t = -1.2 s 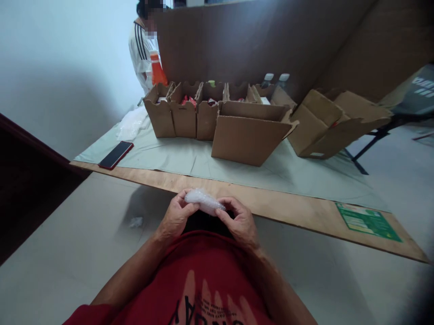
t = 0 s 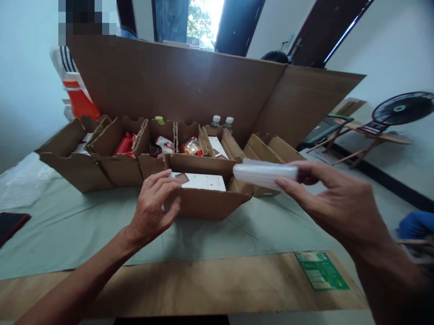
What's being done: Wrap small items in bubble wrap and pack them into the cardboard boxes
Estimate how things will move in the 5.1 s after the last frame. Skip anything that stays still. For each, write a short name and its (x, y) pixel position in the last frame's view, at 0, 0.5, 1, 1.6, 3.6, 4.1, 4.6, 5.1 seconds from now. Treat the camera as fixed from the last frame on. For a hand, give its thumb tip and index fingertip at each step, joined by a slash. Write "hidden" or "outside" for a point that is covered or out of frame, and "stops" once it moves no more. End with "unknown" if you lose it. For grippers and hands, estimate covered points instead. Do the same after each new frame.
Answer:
bubble wrap piece: (264, 174) (229, 185) (230, 187) (231, 189) hidden hidden hidden hidden
cardboard box with white carton: (207, 190) (204, 190) (206, 191) (202, 190) (285, 227) (290, 213) (275, 192) (262, 174)
left hand: (177, 194)/(184, 187) (178, 192)/(184, 190) (176, 191)/(182, 190) (172, 211)/(151, 183) (222, 243)/(222, 214) (220, 251)/(226, 234) (218, 251)/(226, 239) (217, 251)/(226, 239)
right hand: (277, 174)/(281, 169) (229, 183)/(231, 189) (234, 188)/(232, 192) (234, 216)/(239, 195) (278, 262)/(309, 247) (267, 241)/(318, 240) unknown

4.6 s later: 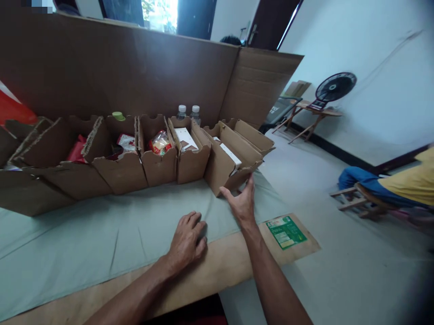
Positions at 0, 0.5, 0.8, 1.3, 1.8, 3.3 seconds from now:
cardboard box with white carton: (242, 173) (230, 159) (218, 147) stops
cardboard box with white carton: (190, 150) (190, 150) (190, 150) (192, 149) (243, 212) (177, 183)
left hand: (200, 240)/(207, 227) (200, 240)/(207, 227) (200, 241)/(206, 229) (191, 223)/(194, 209) (180, 210)/(166, 190) (145, 213)/(140, 212)

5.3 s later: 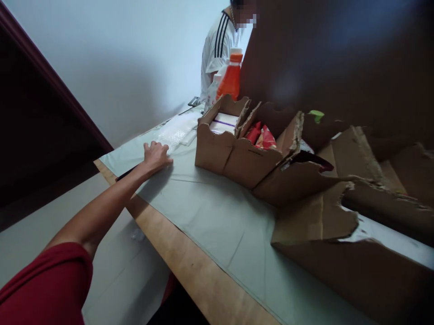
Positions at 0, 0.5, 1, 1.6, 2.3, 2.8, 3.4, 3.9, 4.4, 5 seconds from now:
bubble wrap piece: (173, 137) (178, 133) (249, 255) (245, 270) (238, 266) (239, 271) (241, 295) (241, 281) outside outside
left hand: (170, 160)/(168, 154) (181, 153)/(181, 153) outside (212, 315)/(221, 287) (215, 320)/(232, 298) (218, 321)/(230, 299) (218, 316)/(232, 299) (204, 293)/(205, 272) outside outside

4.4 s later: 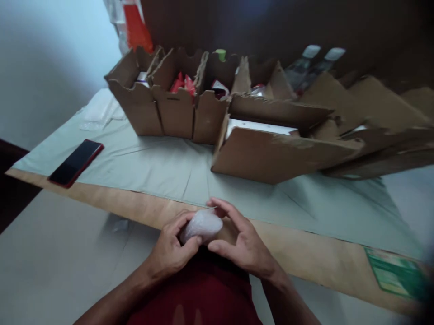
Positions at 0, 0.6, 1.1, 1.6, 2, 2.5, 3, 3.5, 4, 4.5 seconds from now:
cardboard box with white carton: (275, 142) (275, 142) (275, 142) (275, 142) (275, 142) (269, 157) (282, 168) (308, 189) (326, 183) (315, 152)
bubble wrap piece: (202, 227) (276, 211) (338, 133) (311, 137) (321, 147) (321, 147) (357, 176) (359, 201) (339, 211) (312, 171)
left hand: (198, 237)/(204, 220) (227, 203)/(230, 193) (216, 170)/(215, 171) (218, 173)/(218, 174) (213, 168)/(213, 166) (234, 187)/(221, 158) (231, 201)/(219, 174) (245, 204)/(241, 175) (279, 227)/(278, 186) (258, 189)/(264, 174)
right hand: (206, 239)/(207, 203) (300, 216)/(299, 192) (342, 136)/(353, 126) (308, 139)/(304, 143) (407, 124)/(394, 125) (296, 191)/(303, 178) (306, 201)/(320, 183) (316, 234)/(331, 218) (333, 223)/(332, 213) (312, 188)/(313, 194)

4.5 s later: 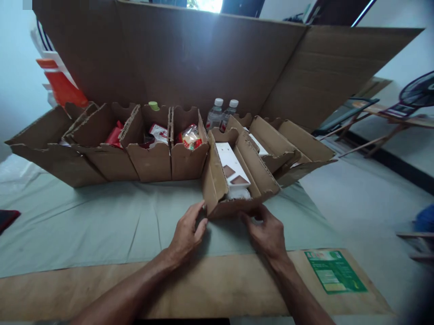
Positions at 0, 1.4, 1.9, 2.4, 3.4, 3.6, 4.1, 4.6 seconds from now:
cardboard box with white carton: (236, 176) (217, 136) stops
cardboard box with snack bag: (189, 144) (189, 151) (240, 230) (235, 198) (251, 189) stops
bubble wrap piece: hidden hidden hidden hidden hidden outside outside (7, 158)
left hand: (203, 219)/(206, 202) (168, 198)/(166, 185) (168, 245)/(152, 212) (189, 231)/(184, 206) (200, 227)/(196, 195) (195, 244)/(188, 208) (22, 187)/(29, 177) outside/(7, 168)
right hand: (241, 207)/(247, 211) (190, 173)/(184, 174) (322, 280)/(330, 256) (262, 218)/(261, 206) unknown

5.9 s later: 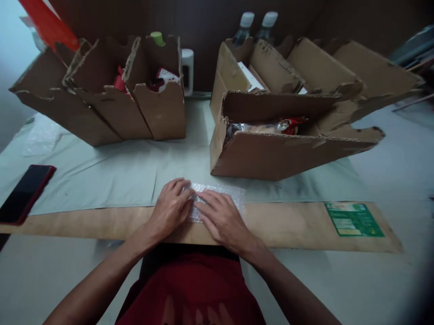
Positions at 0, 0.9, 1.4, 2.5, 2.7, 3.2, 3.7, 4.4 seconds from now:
bubble wrap piece: (214, 202) (213, 221) (185, 211) (181, 196) (181, 197) (177, 201) (180, 194) (163, 212)
left hand: (186, 198)/(194, 193) (179, 208)/(182, 190) (177, 170)/(185, 152) (173, 219)/(177, 201) (174, 215)/(178, 199) (174, 224)/(185, 216) (176, 210)/(181, 200) (174, 219)/(175, 201)
right hand: (209, 212)/(198, 204) (242, 208)/(244, 194) (204, 232)/(199, 208) (200, 211)/(196, 198) (206, 220)/(199, 210) (196, 216)/(188, 212) (196, 203)/(187, 198) (187, 212)/(178, 205)

